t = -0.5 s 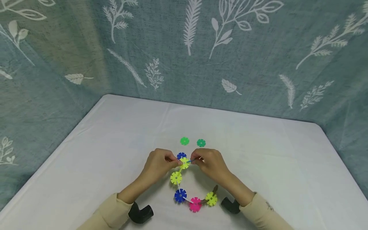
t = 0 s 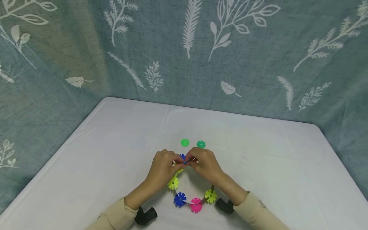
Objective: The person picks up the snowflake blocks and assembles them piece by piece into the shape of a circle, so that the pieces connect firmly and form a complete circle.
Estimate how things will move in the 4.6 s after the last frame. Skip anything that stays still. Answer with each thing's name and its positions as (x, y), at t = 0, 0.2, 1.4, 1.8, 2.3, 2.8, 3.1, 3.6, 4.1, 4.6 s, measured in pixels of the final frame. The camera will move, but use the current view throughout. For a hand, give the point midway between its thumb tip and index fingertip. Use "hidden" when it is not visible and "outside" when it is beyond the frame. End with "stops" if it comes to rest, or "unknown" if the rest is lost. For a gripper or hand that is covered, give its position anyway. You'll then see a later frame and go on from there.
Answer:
multicolored chain of snowflake blocks: (180, 200) (178, 199) (170, 197) (170, 197) (177, 199) (179, 201) (189, 204) stops
light blue snowflake block: (186, 162) (184, 163) (174, 160) (179, 159) (183, 160) (185, 163) (187, 165) (186, 165) (182, 167) (182, 167)
dark blue snowflake block: (182, 158) (182, 158) (183, 160) (190, 157) (190, 156) (190, 161) (191, 159) (191, 159) (187, 162) (186, 161)
left hand: (177, 165) (175, 165) (165, 162) (169, 161) (174, 162) (176, 165) (179, 166) (180, 158) (176, 161) (175, 160)
right hand: (179, 161) (177, 159) (176, 158) (185, 153) (184, 153) (185, 158) (185, 155) (186, 151) (194, 142) (195, 147)

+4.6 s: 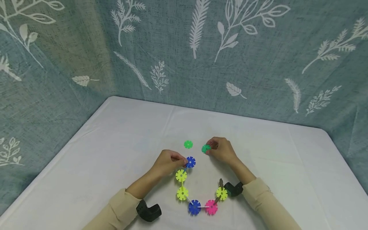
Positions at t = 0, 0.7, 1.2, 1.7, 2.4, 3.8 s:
light blue snowflake block: (186, 168) (187, 169) (187, 170) (180, 174) (174, 175) (182, 175)
dark blue snowflake block: (190, 162) (192, 162) (191, 162) (184, 167) (178, 168) (186, 169)
teal snowflake block: (206, 149) (200, 161) (197, 161) (190, 161) (185, 162) (193, 162)
bright green snowflake block: (188, 144) (188, 144) (188, 144) (188, 144) (188, 145) (199, 160)
right hand: (199, 148) (193, 161) (190, 161) (184, 159) (181, 142) (192, 156)

